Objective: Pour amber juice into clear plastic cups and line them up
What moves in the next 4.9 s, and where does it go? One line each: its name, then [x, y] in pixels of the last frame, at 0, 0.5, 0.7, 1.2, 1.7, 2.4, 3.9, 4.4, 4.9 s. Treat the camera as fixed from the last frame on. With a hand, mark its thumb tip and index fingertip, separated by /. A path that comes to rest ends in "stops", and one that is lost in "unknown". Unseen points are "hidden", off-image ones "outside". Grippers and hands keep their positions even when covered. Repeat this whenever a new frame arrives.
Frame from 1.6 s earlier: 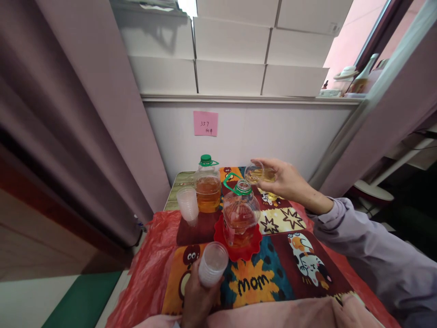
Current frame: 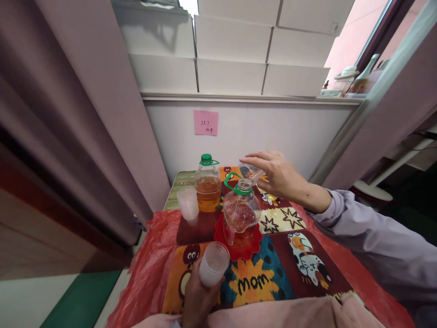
stack of clear plastic cups: [214, 264] [214, 265] [214, 265] [215, 270] [205, 262] [209, 260] stops
clear plastic cup: [253, 172] [246, 174] [266, 180] [229, 256] hidden hidden hidden hidden hidden
clear plastic cup: [287, 189] [287, 189] [287, 189] [287, 189] [287, 189] [286, 187] [281, 174] [260, 171] [257, 171]
right hand: [260, 176]/[238, 163] [252, 175]/[227, 177] [256, 188]/[255, 156] [226, 267]/[235, 233] [267, 260]/[267, 229] [282, 194]/[280, 182] [272, 182]/[276, 166] [262, 181]/[254, 160] [265, 179]/[250, 160]

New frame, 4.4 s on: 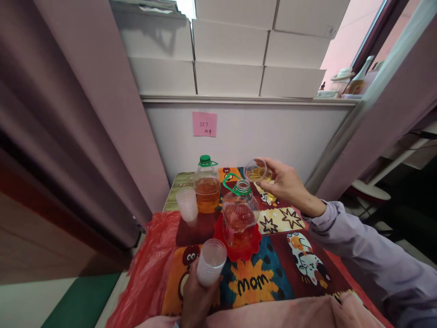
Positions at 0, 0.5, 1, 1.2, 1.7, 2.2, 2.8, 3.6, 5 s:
clear plastic cup: [258, 171] [255, 171] [254, 170] [252, 170] [245, 173] [237, 242] hidden hidden hidden
clear plastic cup: [273, 193] [273, 193] [273, 193] [273, 193] [273, 193] [273, 193] [273, 193] hidden [258, 173]
right hand: [260, 182]/[252, 161] [263, 179]/[248, 160] [261, 176]/[245, 159] [262, 174]/[244, 158] [250, 172]/[232, 169] [231, 255]/[248, 211] [273, 244]/[275, 220] unknown

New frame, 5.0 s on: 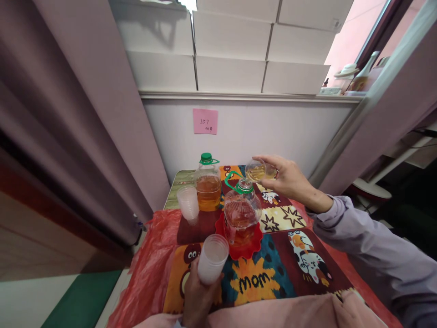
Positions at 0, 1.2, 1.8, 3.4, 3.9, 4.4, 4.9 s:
stack of clear plastic cups: [212, 260] [213, 260] [214, 260] [187, 222] stops
clear plastic cup: [260, 171] [256, 171] [248, 170] hidden hidden hidden hidden
clear plastic cup: [296, 191] [296, 191] [296, 191] [296, 191] [298, 191] [294, 185] [288, 174]
left hand: [217, 270]/[206, 260] [216, 272]/[206, 260] [217, 272]/[206, 261] [200, 231]/[188, 234] unknown
right hand: [264, 179]/[251, 160] [260, 177]/[242, 160] [252, 172]/[231, 171] [273, 282]/[275, 252] [291, 188]/[308, 188] unknown

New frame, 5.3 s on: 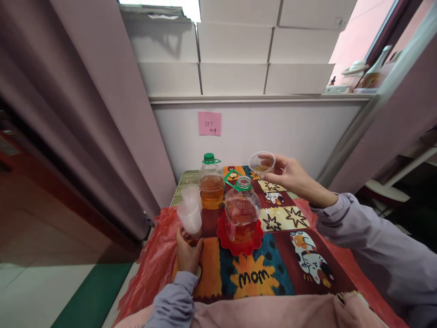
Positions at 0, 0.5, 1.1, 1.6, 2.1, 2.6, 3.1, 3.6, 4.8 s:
stack of clear plastic cups: [190, 219] [189, 218] [189, 218] [189, 219] [189, 219] [189, 219] [188, 220] [190, 220] [204, 231]
clear plastic cup: [262, 165] [258, 168] [256, 167] [254, 168] [251, 168] [245, 170] [243, 170] [298, 162] [289, 227]
right hand: [258, 176]/[254, 159] [260, 176]/[250, 159] [259, 175]/[248, 158] [258, 174]/[246, 157] [259, 171]/[242, 158] [249, 170]/[234, 165] [250, 171]/[232, 169] [279, 171]/[292, 155] [279, 230]/[289, 218]

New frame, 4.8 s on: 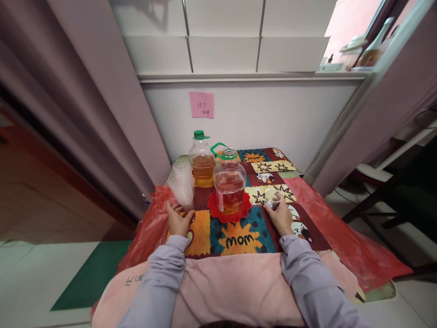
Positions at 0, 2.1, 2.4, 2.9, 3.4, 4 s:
uncapped juice jug with green handle: [229, 184] [232, 190] [221, 193] [180, 225] [177, 222] [176, 221]
right hand: [265, 204]/[276, 194] [225, 209]/[243, 194] [215, 226]/[232, 201] [191, 250]/[202, 217] [246, 204]/[251, 198] [259, 196]/[255, 205]

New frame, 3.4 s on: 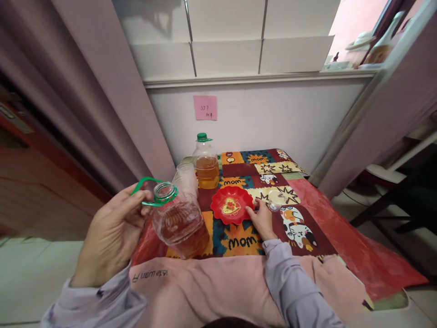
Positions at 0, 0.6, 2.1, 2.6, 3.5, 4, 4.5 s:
clear plastic cup: [275, 200] [275, 200] [275, 200] [275, 200] [278, 200] [266, 194] [241, 198]
left hand: [154, 188]/[146, 186] [251, 216]/[247, 235] [227, 165]/[239, 197] [239, 256]/[236, 255] [236, 240]/[241, 223] [233, 224]/[241, 220] [233, 223]/[240, 219]
right hand: [249, 206]/[254, 200] [261, 198]/[257, 207] [257, 163]/[247, 192] [293, 187]/[291, 187] [268, 202]/[285, 195] [258, 197]/[267, 189] [238, 203]/[243, 194]

